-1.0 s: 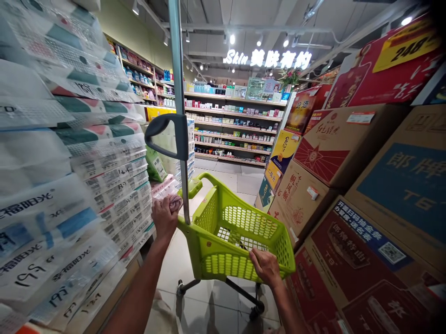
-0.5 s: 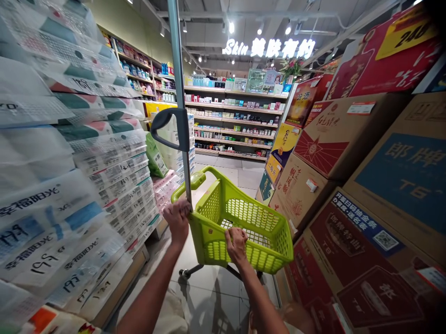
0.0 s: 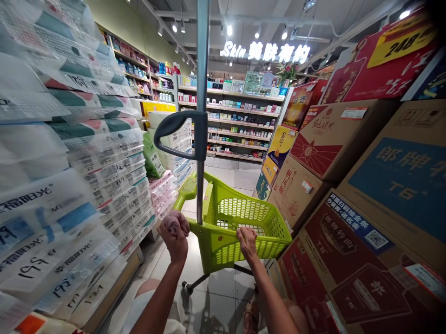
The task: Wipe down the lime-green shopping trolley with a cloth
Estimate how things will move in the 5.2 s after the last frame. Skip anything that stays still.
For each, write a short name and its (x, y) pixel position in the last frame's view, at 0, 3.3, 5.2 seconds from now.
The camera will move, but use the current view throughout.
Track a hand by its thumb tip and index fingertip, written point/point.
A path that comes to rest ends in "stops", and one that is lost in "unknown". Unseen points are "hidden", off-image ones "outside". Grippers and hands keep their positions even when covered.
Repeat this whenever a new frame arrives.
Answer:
pinkish cloth: (176, 225) (179, 196) (190, 211)
left hand: (173, 219)/(168, 215) (182, 201)/(182, 197) (193, 212)/(200, 209)
right hand: (237, 231)/(236, 238) (242, 229)/(232, 242) (248, 229)/(240, 241)

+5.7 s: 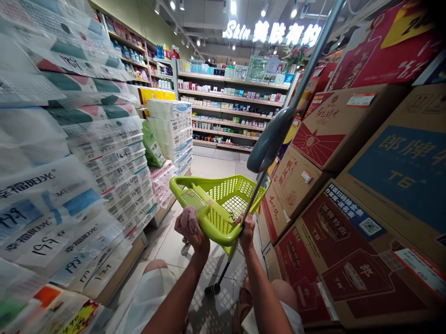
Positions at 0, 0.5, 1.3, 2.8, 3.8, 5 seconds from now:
pinkish cloth: (189, 221) (185, 212) hidden (176, 219) (187, 216) (193, 213)
left hand: (193, 221)/(186, 212) (186, 214)/(184, 205) unknown

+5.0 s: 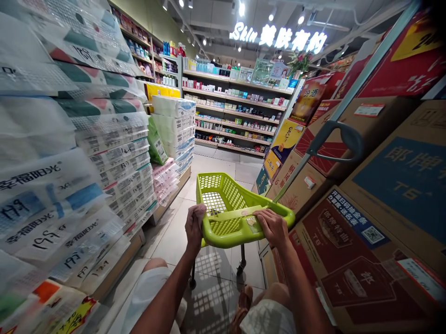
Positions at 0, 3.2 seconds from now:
right hand: (259, 216)/(250, 216) (247, 228)/(241, 233)

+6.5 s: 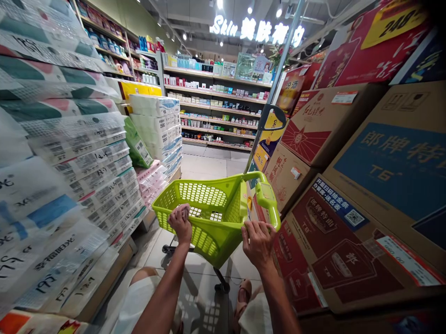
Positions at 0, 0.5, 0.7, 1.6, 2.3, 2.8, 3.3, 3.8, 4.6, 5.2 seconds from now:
pinkish cloth: (182, 213) (186, 216) (196, 220) (158, 210) (188, 220) (222, 226) (229, 238) (231, 238) (187, 226) (163, 219)
left hand: (188, 218)/(189, 211) (188, 220)/(191, 212) (193, 222)/(197, 213) (161, 215)/(162, 208) (191, 228)/(192, 218) (222, 231)/(225, 221) (232, 245)/(235, 236) (228, 243)/(229, 232) (192, 233)/(196, 224) (165, 223)/(164, 216)
right hand: (245, 228)/(244, 226) (249, 229)/(248, 227) (252, 229)/(249, 228) (208, 224)/(208, 231) (256, 223)/(255, 225) (266, 225)/(266, 234) (266, 226)/(265, 235) (258, 224)/(257, 231) (232, 219)/(232, 226) (231, 219)/(231, 227)

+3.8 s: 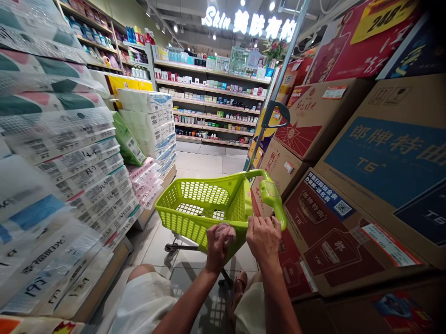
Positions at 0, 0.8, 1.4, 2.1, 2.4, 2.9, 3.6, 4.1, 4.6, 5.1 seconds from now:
pinkish cloth: (224, 233) (180, 223) (156, 217) (164, 223) (175, 226) (199, 232) (221, 244) (205, 225) (224, 233) (217, 233)
left hand: (221, 238)/(223, 227) (186, 230)/(190, 221) (157, 221)/(156, 214) (163, 223)/(160, 219) unknown
right hand: (250, 218)/(250, 225) (225, 215)/(225, 221) (224, 214)/(224, 222) (229, 218)/(228, 222) (231, 220)/(229, 224) (245, 223)/(241, 224) (258, 228)/(253, 229) (255, 213)/(252, 209) (252, 219)/(247, 218) (252, 222)/(246, 218)

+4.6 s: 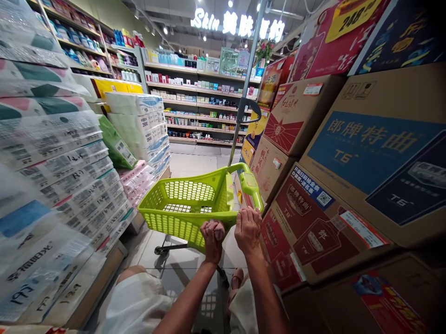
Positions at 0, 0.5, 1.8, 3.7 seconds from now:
pinkish cloth: (216, 230) (210, 231) (183, 223) (169, 229)
left hand: (218, 235)/(215, 226) (211, 237)/(213, 230) (188, 231)/(183, 225) (173, 227)/(166, 225)
right hand: (240, 215)/(236, 214) (240, 218)/(235, 214) (243, 221)/(240, 217) (206, 213)/(207, 217)

